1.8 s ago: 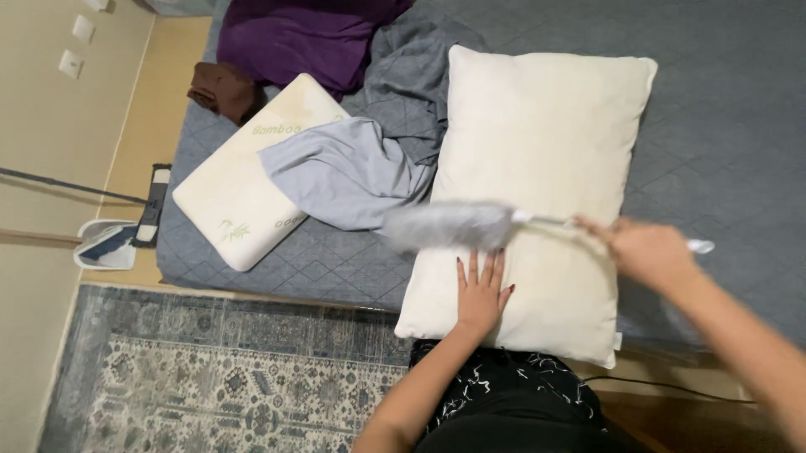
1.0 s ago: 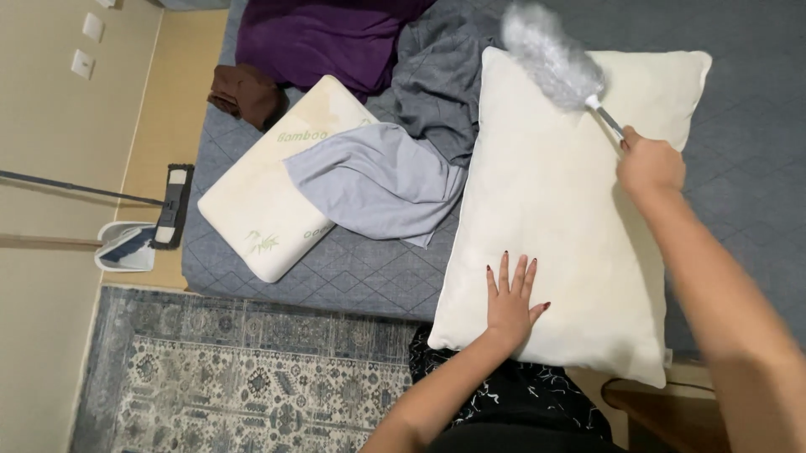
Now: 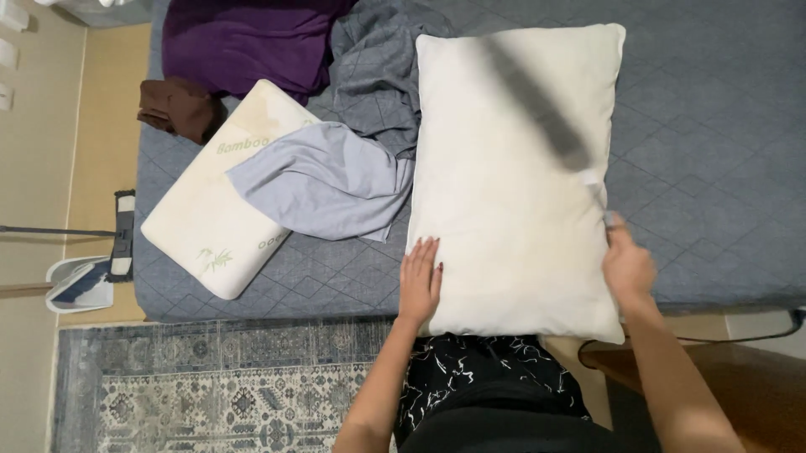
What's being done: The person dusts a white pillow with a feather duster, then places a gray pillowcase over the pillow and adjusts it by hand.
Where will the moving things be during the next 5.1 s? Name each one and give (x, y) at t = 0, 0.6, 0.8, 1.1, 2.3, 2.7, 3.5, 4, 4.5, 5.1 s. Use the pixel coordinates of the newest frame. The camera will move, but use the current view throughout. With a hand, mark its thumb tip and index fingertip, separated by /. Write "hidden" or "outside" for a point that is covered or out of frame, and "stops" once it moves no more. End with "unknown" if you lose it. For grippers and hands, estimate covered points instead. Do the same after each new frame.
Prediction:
cream-white pillow: (516, 182) (516, 182) (516, 182) (516, 182) (516, 182) (502, 183) (525, 178) (597, 104) (511, 127) (519, 134)
gray feather duster: (560, 138) (514, 266) (610, 242) (531, 234) (626, 166) (623, 160) (637, 181) (637, 181) (637, 181) (630, 168)
left hand: (439, 267)/(434, 241) (428, 257)/(410, 252) (426, 256)/(412, 251) (411, 272)/(407, 269) (398, 313)/(402, 316) (397, 321)/(413, 306) (480, 257)/(466, 251) (739, 281)/(774, 220) (449, 243)/(429, 238) (408, 214)/(387, 220)
right hand: (614, 236)/(612, 217) (596, 347)/(587, 325) (622, 349)/(625, 335) (577, 344)/(578, 324) (639, 250)/(635, 251) (624, 242)/(629, 232) (626, 233)/(613, 221) (637, 224)/(642, 189) (604, 273)/(611, 268) (605, 244)/(586, 257)

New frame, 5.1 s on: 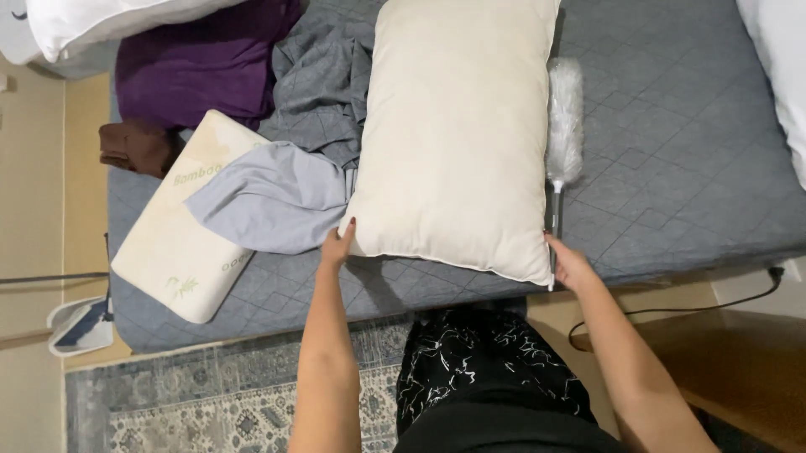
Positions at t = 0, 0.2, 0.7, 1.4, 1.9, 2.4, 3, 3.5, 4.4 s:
cream-white pillow: (456, 132) (458, 132) (480, 148) (462, 170) (470, 167) (469, 158) (477, 161) (477, 148) (492, 154)
gray feather duster: (563, 154) (568, 153) (402, 227) (439, 244) (438, 228) (481, 179) (613, 93) (634, 108) (483, 127)
left hand: (355, 221)/(341, 229) (366, 228)/(355, 226) (398, 259)/(406, 257) (378, 280)/(384, 279) (383, 283)/(386, 283) (384, 279)/(384, 285) (386, 276)/(351, 268) (494, 229)/(480, 235) (515, 250)/(511, 261)
right hand: (548, 230)/(536, 245) (559, 231)/(568, 233) (507, 308)/(510, 304) (548, 303)/(546, 288) (549, 283)/(543, 263) (569, 287)/(562, 265) (647, 198)/(646, 198) (631, 182)/(624, 186) (598, 159)/(595, 161)

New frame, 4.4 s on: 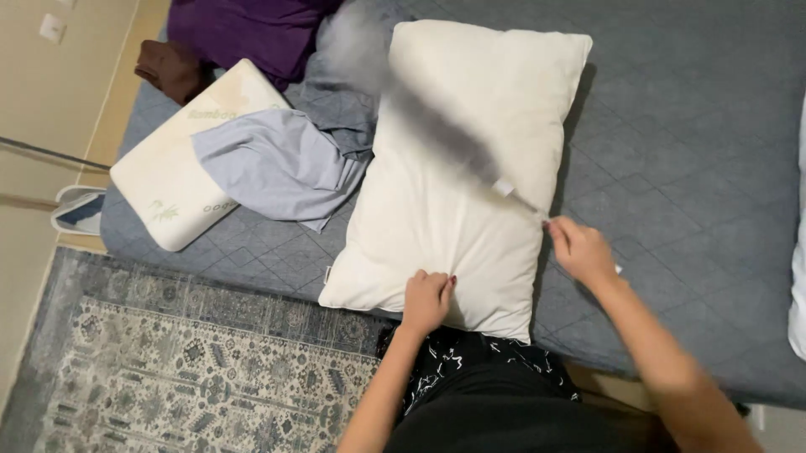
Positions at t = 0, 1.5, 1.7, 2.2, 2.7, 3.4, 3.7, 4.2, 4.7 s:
cream-white pillow: (461, 182) (454, 187) (455, 175) (452, 173) (437, 171) (441, 177) (431, 173) (439, 177) (449, 179)
gray feather duster: (463, 154) (453, 125) (367, 220) (374, 195) (358, 201) (262, 259) (333, 183) (364, 220) (407, 205)
left hand: (451, 280)/(445, 289) (453, 293)/(442, 286) (453, 292)/(440, 279) (430, 316)/(427, 302) (386, 302)/(386, 297) (358, 297)/(360, 297) (339, 278)/(335, 284) (334, 268)/(317, 263) (335, 274)/(337, 274)
right hand: (557, 221)/(557, 222) (524, 212)/(533, 218) (476, 279)/(486, 276) (474, 278)/(484, 281) (461, 293)/(466, 284) (379, 315)/(391, 324) (429, 275)/(433, 273) (462, 305)/(459, 301) (502, 284)/(508, 277)

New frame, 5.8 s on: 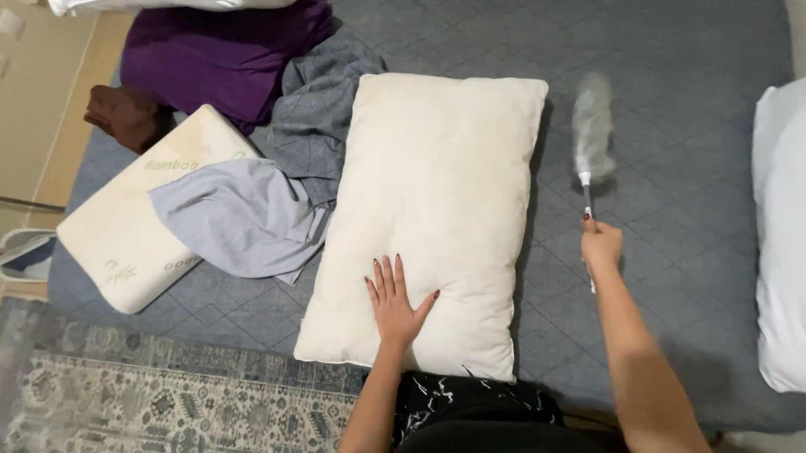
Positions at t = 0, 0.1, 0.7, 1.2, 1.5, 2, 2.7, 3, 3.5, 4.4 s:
gray feather duster: (589, 151) (533, 131) (592, 178) (571, 216) (608, 231) stops
dark gray patterned pillowcase: (315, 116) (315, 116) (315, 116) (315, 116) (315, 116) (335, 148) (300, 167) (274, 225) (371, 239) (324, 245)
left hand: (437, 293)/(395, 257) (439, 294)/(397, 258) (431, 293)/(389, 255) (391, 264)/(372, 241) (335, 242)/(333, 232) (352, 231)/(337, 203) (247, 240)/(248, 231) (146, 302)/(157, 291) (138, 266)/(103, 249) (164, 205)/(155, 183)
right hand: (582, 222)/(576, 226) (551, 227)/(548, 224) (589, 246)/(591, 250) (524, 329)/(549, 308) (525, 318)/(537, 301) (384, 297)/(381, 282) (315, 262)/(321, 236) (321, 263)/(323, 245) (497, 168)/(495, 165) (400, 199)/(401, 197)

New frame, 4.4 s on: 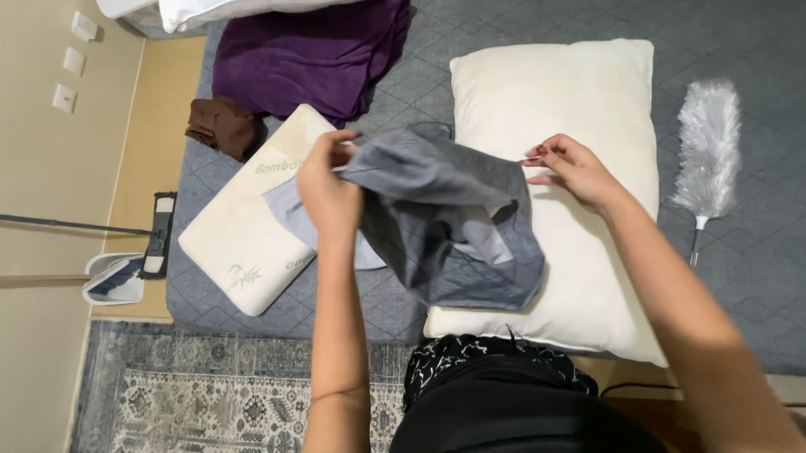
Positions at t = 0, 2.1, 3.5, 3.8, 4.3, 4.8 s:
dark gray patterned pillowcase: (447, 214) outside outside outside outside outside
left hand: (354, 161)/(353, 136) outside outside outside (490, 39)/(503, 43) (498, 33)/(483, 33)
right hand: (543, 153)/(538, 153) outside outside outside outside (706, 39)/(680, 43)

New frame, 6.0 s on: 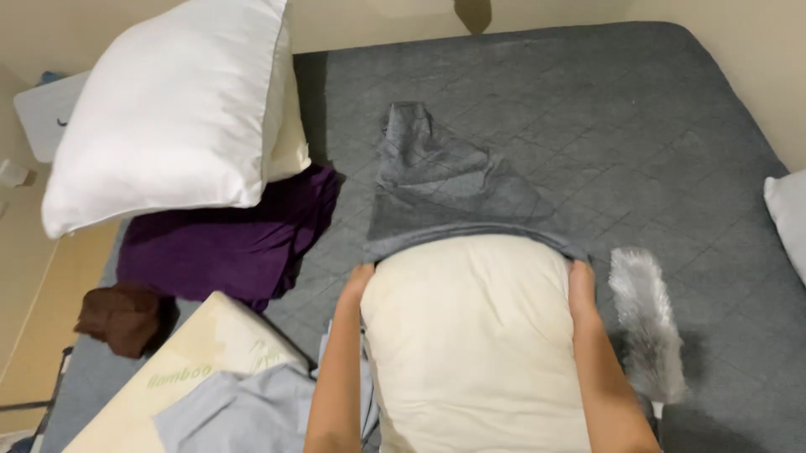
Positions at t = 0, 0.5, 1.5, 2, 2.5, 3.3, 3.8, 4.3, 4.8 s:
cream-white pillow: (476, 352) (520, 374) outside outside outside (500, 442) (479, 444) outside (494, 439)
dark gray patterned pillowcase: (453, 195) (563, 253) (538, 348) (535, 377) (538, 416) (592, 450) (447, 398) (566, 415) (571, 414)
left hand: (372, 257)/(371, 265) (347, 267)/(361, 221) (323, 361)/(306, 338) (308, 430)/(301, 385) outside/(247, 413) outside/(527, 450) outside outside (366, 392)/(355, 376)
right hand: (580, 256)/(569, 258) (794, 289)/(766, 258) outside (795, 440)/outside outside outside (526, 434)/(547, 407) (596, 417)/(622, 379) (637, 414)/(661, 382)

